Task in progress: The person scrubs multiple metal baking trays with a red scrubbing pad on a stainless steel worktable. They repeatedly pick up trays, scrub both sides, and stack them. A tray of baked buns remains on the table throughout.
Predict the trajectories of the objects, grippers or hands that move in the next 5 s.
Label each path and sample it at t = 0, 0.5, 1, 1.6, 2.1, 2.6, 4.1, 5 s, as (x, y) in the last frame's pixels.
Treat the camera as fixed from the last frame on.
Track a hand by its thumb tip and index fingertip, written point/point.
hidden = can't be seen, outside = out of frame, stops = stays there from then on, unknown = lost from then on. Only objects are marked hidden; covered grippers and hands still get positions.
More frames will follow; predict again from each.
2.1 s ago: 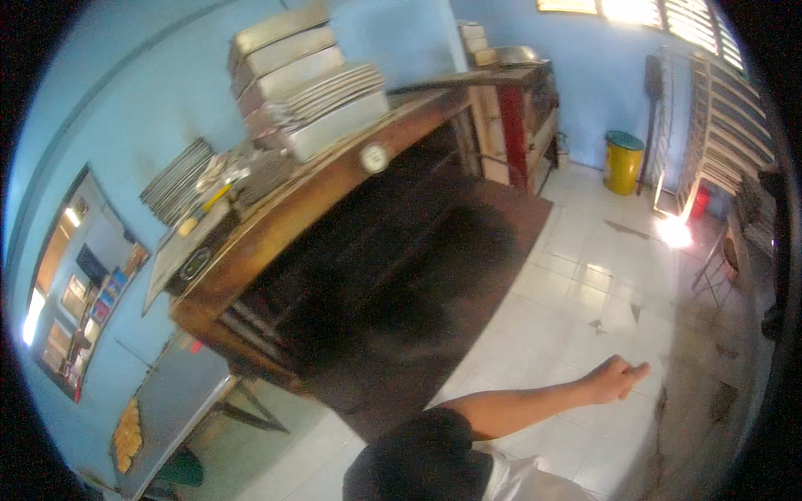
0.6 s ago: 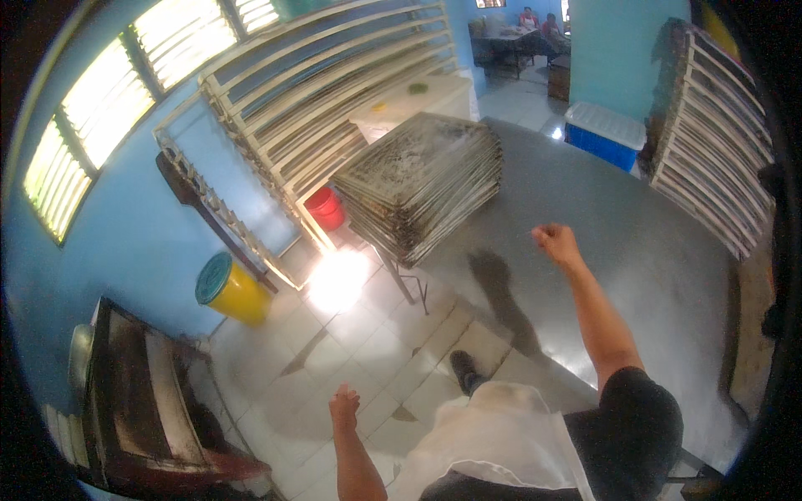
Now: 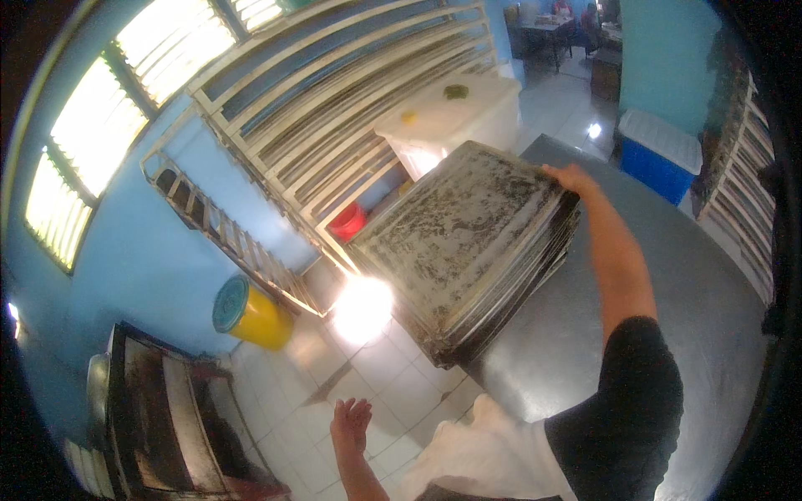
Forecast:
stack of metal baking trays: (461, 244) (461, 268) (462, 314) (466, 302) (425, 275) (348, 313) (338, 420) (333, 413)
metal baking tray with black blotches: (454, 232) (452, 250) (458, 303) (462, 293) (418, 273) (343, 311) (332, 424) (327, 418)
left hand: (336, 403)/(353, 399) (364, 281)/(385, 290) (358, 335)/(363, 340) (360, 325)/(371, 331) (361, 356)/(350, 347) (371, 411)/(364, 427) (408, 438)/(424, 454) (401, 446)/(424, 463)
right hand: (540, 170)/(561, 177) (546, 204)/(566, 214) (572, 289)/(584, 306) (547, 251)/(546, 267) (518, 210)/(509, 212) (371, 203)/(365, 215) (261, 341)/(265, 348) (257, 339)/(260, 348)

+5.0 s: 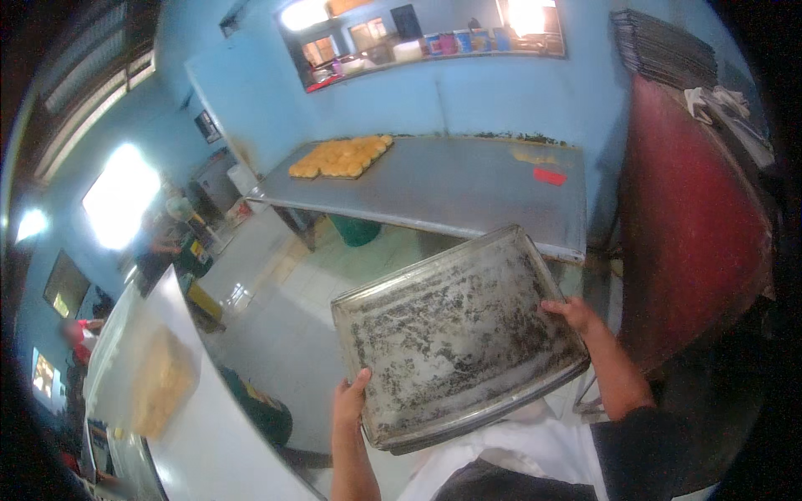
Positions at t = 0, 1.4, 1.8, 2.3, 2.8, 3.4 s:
red plastic scraper: (549, 177) (592, 276) (607, 263) (559, 230) (585, 232) (592, 232)
stack of metal baking trays: (460, 343) (451, 358) (456, 339) stops
left hand: (366, 370)/(358, 372) (366, 405)/(369, 415) (394, 360)/(379, 353) (551, 252)/(547, 252) (569, 261)/(555, 245) (575, 266)/(561, 252)
right hand: (543, 303)/(543, 303) (610, 294)/(623, 280) (622, 280)/(633, 278) (589, 277)/(590, 277) (598, 266)/(600, 271) (596, 227)/(601, 231)

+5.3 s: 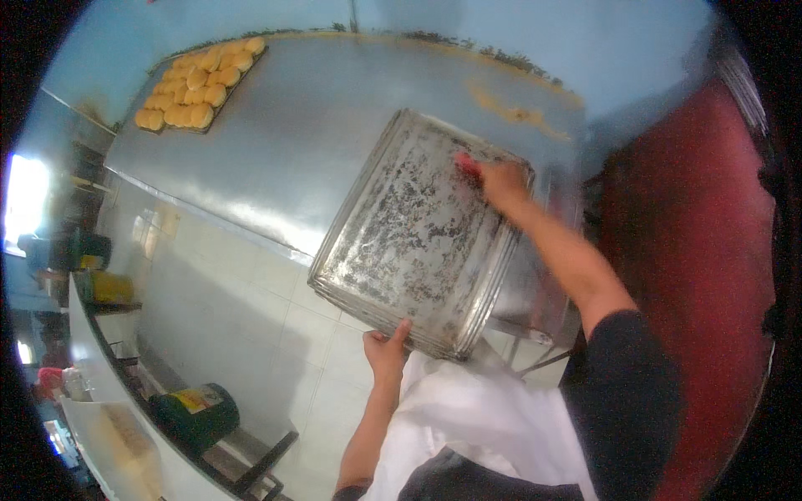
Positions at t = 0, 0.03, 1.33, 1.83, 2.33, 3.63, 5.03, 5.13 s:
red plastic scraper: (474, 168) (458, 192) (504, 150) (568, 95) (582, 105) (396, 292) (465, 135) (423, 154)
stack of metal baking trays: (422, 238) (422, 237) (452, 234) (440, 246) (440, 246) (417, 218) (454, 234) (423, 234)
metal baking tray with black blotches: (417, 230) (417, 230) (443, 220) (452, 178) (463, 102) (277, 193) stops
plain silver baking tray: hidden hidden hidden (406, 284) (406, 284) (425, 204) (460, 218) (423, 223)
left hand: (406, 321)/(386, 334) (406, 321)/(385, 335) (416, 296)/(400, 307) (419, 198)/(426, 197) (464, 249)/(452, 201) (401, 298)/(373, 291) (429, 285)/(378, 293) (415, 293)/(372, 304)
right hand: (459, 210)/(461, 215) (446, 233)/(448, 234) (499, 148)/(496, 139) (527, 117)/(528, 95) (529, 115)/(540, 91) (415, 305)/(408, 290) (453, 141)/(454, 134) (421, 167)/(431, 170)

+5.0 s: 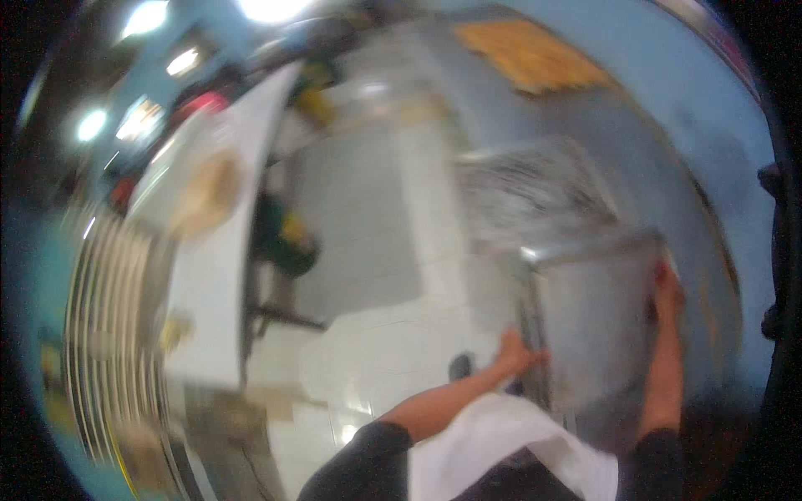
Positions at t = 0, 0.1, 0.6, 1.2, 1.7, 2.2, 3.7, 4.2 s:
red plastic scraper: (659, 276) (627, 262) (605, 265) (616, 321) (693, 282) (721, 289) (574, 311) (527, 296)
stack of metal baking trays: (595, 336) (578, 316) (590, 305) (600, 324) (617, 346) (617, 346) (579, 308) (579, 305)
plain silver baking tray: (601, 328) (577, 308) (578, 299) (596, 312) (612, 301) (713, 251) (528, 197) (528, 197)
rust-stained metal baking tray: hidden hidden hidden hidden hidden (671, 354) (589, 297) (587, 293)
left hand: (547, 353)/(508, 324) (535, 349)/(496, 326) (519, 348)/(475, 322) (536, 354)/(519, 343) (570, 295)/(557, 300) (705, 302)/(699, 290) (522, 343)/(498, 318) (511, 345)/(477, 319)
right hand: (650, 272)/(653, 267) (620, 270)/(620, 278) (610, 277)/(612, 275) (617, 329)/(619, 317) (694, 294)/(702, 286) (723, 290)/(728, 287) (577, 329)/(580, 325) (530, 297)/(534, 291)

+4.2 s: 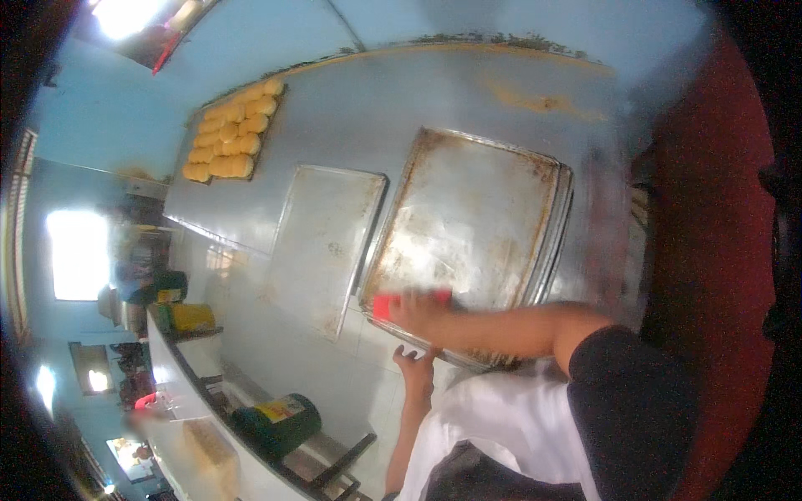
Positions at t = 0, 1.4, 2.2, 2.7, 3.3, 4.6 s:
red plastic scraper: (407, 303) (550, 93) (554, 221) (479, 307) (500, 159) (413, 239)
rust-stained metal baking tray: (461, 234) (433, 226) (321, 245) stops
left hand: (437, 345)/(402, 346) (374, 293)/(383, 278) (284, 310)/(293, 294) (356, 313)/(334, 320) (447, 330)/(407, 330) (445, 335)/(391, 346)
right hand: (409, 302)/(410, 292) (560, 101)/(566, 86) (553, 228)/(569, 202) (490, 323)/(492, 301) (503, 175)/(507, 172) (422, 239)/(422, 227)

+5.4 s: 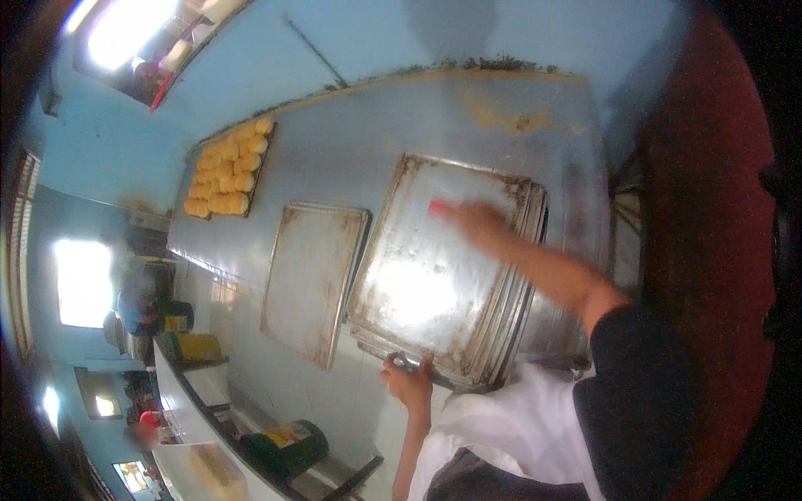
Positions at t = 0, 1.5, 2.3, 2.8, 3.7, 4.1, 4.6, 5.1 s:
red plastic scraper: (444, 209) (485, 155) (498, 316) (435, 297) (409, 239) (435, 181) (487, 156) (659, 87)
stack of metal baking trays: (447, 276) (454, 294) (454, 294) (448, 286) (451, 280) (449, 280) (469, 295) (469, 295)
metal baking tray with rusty edges: (437, 266) (404, 199) (317, 290) stops
shiny metal baking tray: hidden (450, 283) (450, 283) (442, 274) (446, 272) (442, 271) (444, 272) (350, 254)
left hand: (430, 357)/(394, 356) (383, 354)/(389, 337) (296, 348)/(307, 349) (433, 355)/(399, 356) (425, 363)/(397, 375) (424, 361)/(416, 373) (412, 357)/(414, 362) (346, 336)/(347, 311)
right hand: (445, 223)/(449, 223) (519, 150)/(537, 124) (499, 325)/(508, 300) (452, 309)/(452, 296) (417, 251)/(417, 244) (433, 223)/(436, 217) (495, 166)/(492, 154) (649, 97)/(660, 89)

